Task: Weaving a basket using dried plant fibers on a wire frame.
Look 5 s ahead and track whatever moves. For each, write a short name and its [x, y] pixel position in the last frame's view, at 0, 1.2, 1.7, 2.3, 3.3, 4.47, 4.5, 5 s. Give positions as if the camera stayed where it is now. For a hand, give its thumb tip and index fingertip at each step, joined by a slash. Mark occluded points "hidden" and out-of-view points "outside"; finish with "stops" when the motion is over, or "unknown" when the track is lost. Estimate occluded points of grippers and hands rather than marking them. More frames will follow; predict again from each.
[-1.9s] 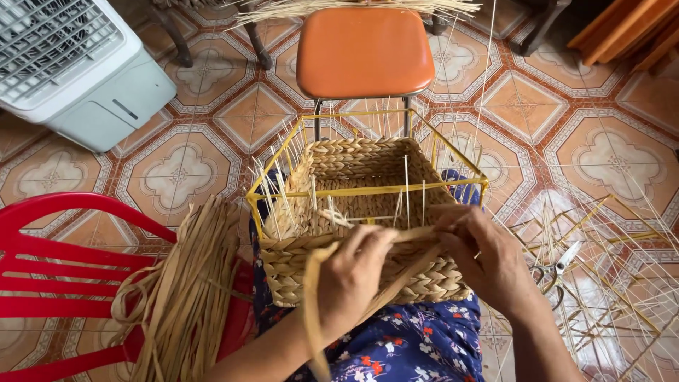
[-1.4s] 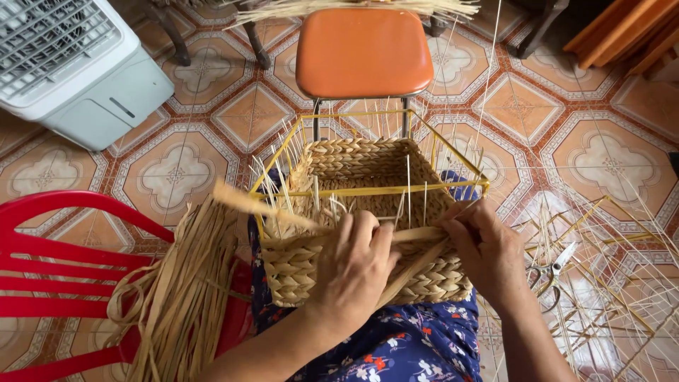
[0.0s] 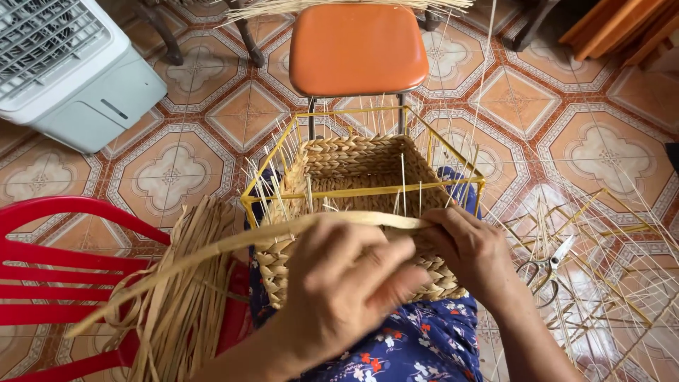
long dried fiber weaving strand: [255, 236] [251, 293] [253, 296] [265, 323] [392, 263] hidden hidden [302, 287]
shorter dried fiber weaving strand: hidden [383, 259] [385, 232] [386, 199] [292, 229] [334, 245] [335, 245] [367, 245]
left hand: [417, 260]/[403, 227] [351, 253]/[346, 245] [380, 250]/[386, 241] [404, 252]/[397, 240] [381, 250]/[376, 228] [386, 263]/[402, 231] [385, 263]/[400, 231] [341, 250]/[352, 251]
right hand: [425, 232]/[427, 217] [428, 223]/[431, 217] [431, 244]/[425, 224] [422, 222]/[428, 214] [414, 230]/[407, 212] [440, 223]/[445, 211] [443, 227]/[444, 217] [398, 246]/[396, 230]

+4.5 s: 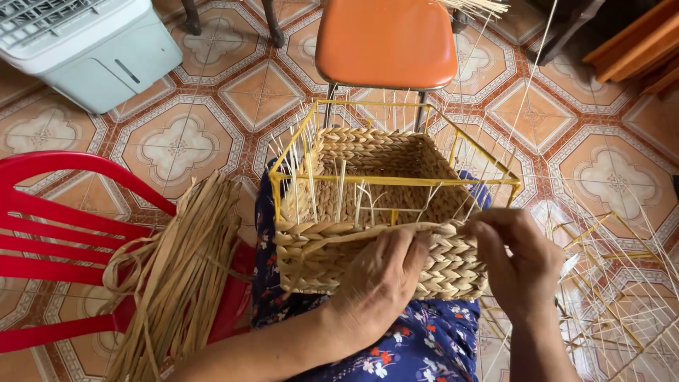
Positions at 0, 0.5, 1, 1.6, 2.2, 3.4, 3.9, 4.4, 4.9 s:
long dried fiber weaving strand: hidden [318, 274] [353, 279] [286, 261] [269, 256] [393, 253] [375, 274] [374, 277] [390, 261]
shorter dried fiber weaving strand: [355, 236] [388, 239] [375, 306] [372, 296] hidden [466, 252] [473, 185] [473, 224] [460, 226]
left hand: [404, 259]/[426, 229] [363, 241]/[372, 243] [416, 239]/[418, 231] [358, 250]/[347, 220] [417, 286]/[382, 258] [382, 229]/[386, 212] [389, 220]/[389, 218] [389, 222]/[392, 211] [395, 222]/[391, 221]
right hand: [468, 228]/[470, 219] [420, 243]/[420, 227] [437, 240]/[437, 227] [418, 234]/[414, 226] [451, 229]/[452, 222] [423, 254]/[408, 223] [417, 237]/[420, 215] [410, 224]/[417, 216] [414, 227]/[422, 213]

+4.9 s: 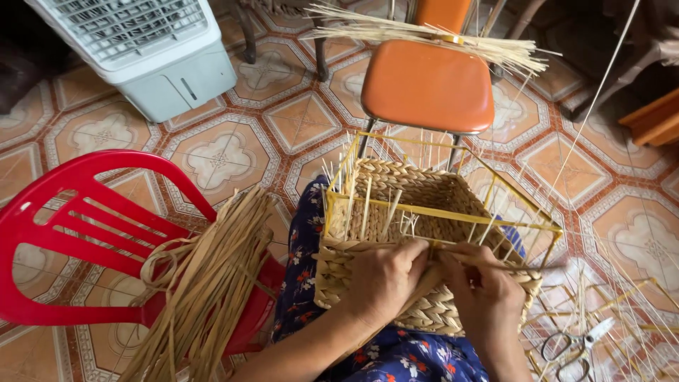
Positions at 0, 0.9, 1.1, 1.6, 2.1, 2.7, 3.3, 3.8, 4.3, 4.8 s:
long dried fiber weaving strand: [419, 289] [386, 323] [382, 325] [384, 311] [385, 312] [388, 309] [285, 252] [294, 150] [270, 270] [277, 262]
shorter dried fiber weaving strand: [493, 264] [483, 272] [467, 272] [414, 253] [399, 260] [348, 248] [331, 237] [320, 230] hidden hidden
left hand: [430, 251]/[426, 249] [410, 257]/[411, 260] [422, 264]/[412, 265] [416, 266]/[397, 267] [403, 267]/[394, 254] [310, 323]/[304, 293] [382, 284]/[388, 258] [398, 249]/[402, 235] [426, 296]/[424, 276] [382, 269]/[369, 250]
right hand: [448, 259]/[457, 247] [464, 261]/[471, 256] [450, 263]/[457, 252] [543, 280]/[539, 278] [532, 281]/[532, 280] [522, 280]/[524, 279] [411, 272]/[413, 243] [426, 253]/[429, 236] [419, 255]/[411, 238] [425, 249]/[429, 241]

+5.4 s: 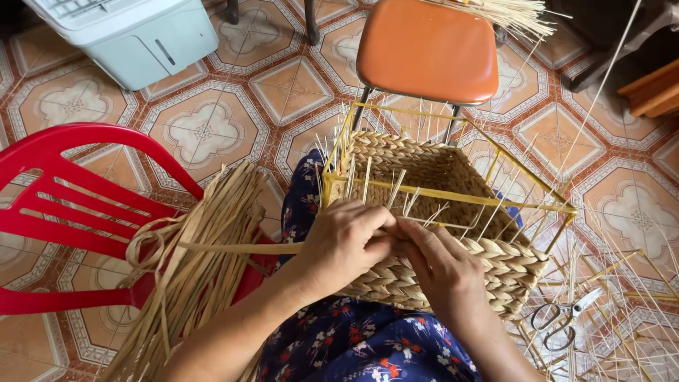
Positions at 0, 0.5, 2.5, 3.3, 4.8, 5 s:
woven basket on yellow wire frame: [433, 218] [428, 219] [447, 217] stops
long dried fiber weaving strand: [271, 248] [248, 269] [298, 308] [298, 308] [276, 251] [278, 250]
shorter dried fiber weaving strand: hidden [411, 252] [331, 224] [331, 224] [307, 202] [321, 220]
additional dried fiber strand: hidden hidden [200, 237] [280, 263] [336, 310] [387, 252]
left hand: [390, 237]/[384, 230] [395, 215]/[403, 200] [213, 240]/[205, 240] [232, 270]/[233, 257] [398, 248]/[383, 235] [372, 276]/[379, 227]
right hand: [403, 248]/[407, 221] [421, 231]/[420, 225] [532, 266]/[509, 266] [399, 273]/[401, 260] [413, 230]/[417, 227] [412, 222]/[419, 224]

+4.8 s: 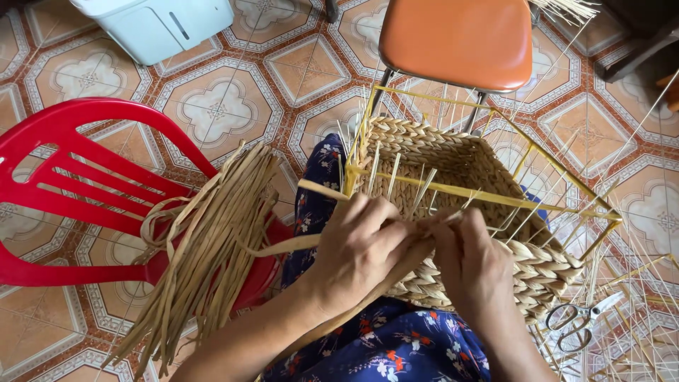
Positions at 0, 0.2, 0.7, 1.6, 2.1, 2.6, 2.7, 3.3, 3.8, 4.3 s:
long dried fiber weaving strand: [297, 244] [299, 243] [261, 241] [276, 222] [301, 293] [283, 218] [273, 227] [227, 236] [276, 267] [277, 232]
shorter dried fiber weaving strand: [329, 193] [342, 213] hidden hidden hidden hidden hidden hidden hidden hidden
additional dried fiber strand: [355, 308] [411, 251] hidden hidden hidden [347, 279] [382, 256] [358, 200] [348, 239] [339, 272]
left hand: [424, 248]/[409, 234] [394, 274]/[406, 225] [372, 237]/[373, 222] [389, 228]/[397, 210] [404, 257]/[410, 242] [345, 233]/[333, 222] [372, 261]/[351, 227] [355, 255]/[346, 226] [389, 221]/[390, 213] [349, 230]/[345, 212]
right hand: [441, 230]/[446, 227] [440, 221]/[448, 223] [408, 236]/[409, 220] [420, 226]/[423, 213] [422, 222]/[420, 214] [415, 224]/[421, 218] [415, 227]/[434, 199] [389, 230]/[393, 217] [408, 223]/[415, 213] [390, 225]/[390, 219]

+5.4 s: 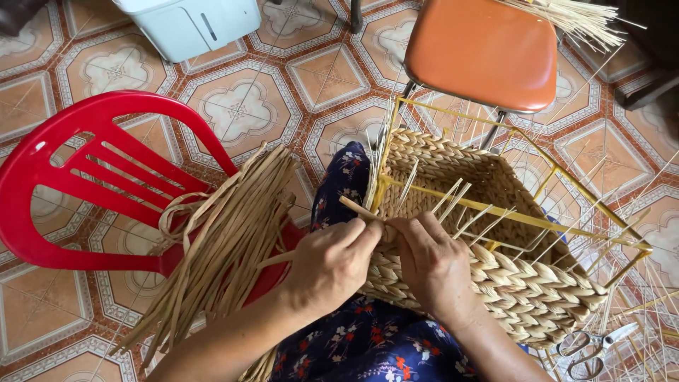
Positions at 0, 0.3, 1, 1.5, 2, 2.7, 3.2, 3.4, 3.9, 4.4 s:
long dried fiber weaving strand: [281, 258] [264, 236] [371, 240] [277, 221] [311, 216] [226, 124] [529, 161] [508, 94] [338, 179] [236, 188]
additional dried fiber strand: [322, 292] [312, 297] [312, 304] [338, 284] [346, 263] [356, 235] [296, 284] [297, 289] [307, 275] [307, 275]
left hand: [368, 233]/[373, 228] [355, 222]/[364, 216] [391, 225]/[397, 205] [329, 226]/[328, 216] [348, 237]/[347, 229] [359, 209]/[364, 198] [363, 204]/[381, 195] [364, 196]/[377, 194] [324, 190]/[333, 184] [256, 173]/[288, 185]
right hand: [397, 232]/[392, 222] [391, 236]/[391, 222] [407, 223]/[410, 214] [400, 220]/[401, 216] [381, 242]/[383, 222] [390, 210]/[393, 198] [391, 249]/[382, 206] [382, 238]/[378, 211] [515, 276]/[506, 262] [480, 286]/[470, 271]

